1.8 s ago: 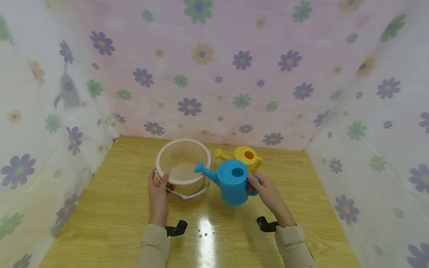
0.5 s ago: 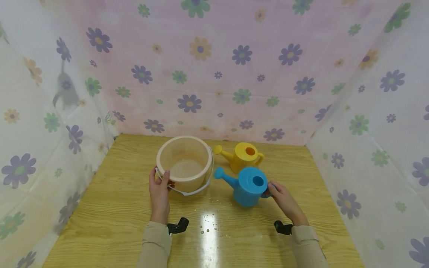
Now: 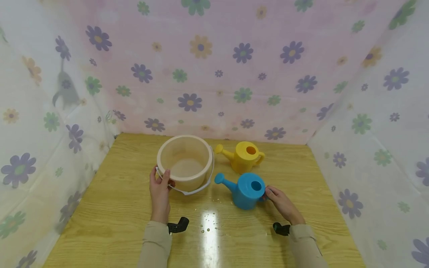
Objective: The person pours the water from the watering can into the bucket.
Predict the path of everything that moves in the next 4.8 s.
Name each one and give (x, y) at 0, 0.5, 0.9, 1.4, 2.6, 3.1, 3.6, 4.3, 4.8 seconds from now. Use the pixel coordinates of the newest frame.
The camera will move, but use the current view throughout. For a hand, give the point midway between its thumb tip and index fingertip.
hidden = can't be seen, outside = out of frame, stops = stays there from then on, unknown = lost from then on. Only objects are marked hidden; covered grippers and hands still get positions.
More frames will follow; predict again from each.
yellow watering can: (245, 157) (245, 157) (245, 157) (245, 157) (245, 159) (247, 160) (249, 161) (253, 165) (258, 165)
right hand: (270, 194) (270, 192) (275, 186) (277, 163) (265, 159) (263, 167) (261, 171) (265, 176) (271, 177)

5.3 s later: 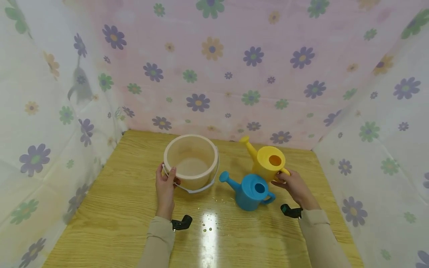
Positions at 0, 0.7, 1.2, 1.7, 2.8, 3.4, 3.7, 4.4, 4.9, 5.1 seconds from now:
yellow watering can: (267, 164) (263, 160) (245, 178) (235, 186) (225, 197) (225, 196) (226, 194) (232, 189) stops
right hand: (282, 177) (279, 174) (266, 188) (254, 198) (242, 209) (243, 203) (245, 198) (248, 192) (248, 189) (247, 188)

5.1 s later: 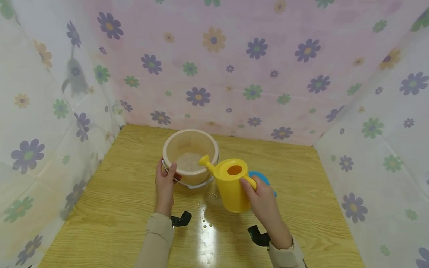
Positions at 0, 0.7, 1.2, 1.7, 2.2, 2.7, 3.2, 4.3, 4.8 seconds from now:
yellow watering can: (233, 185) (234, 183) (235, 182) (235, 182) (234, 181) (234, 180) (235, 180) (235, 178) (238, 177)
right hand: (249, 186) (249, 181) (250, 180) (250, 180) (250, 177) (250, 175) (249, 174) (249, 174) (251, 171)

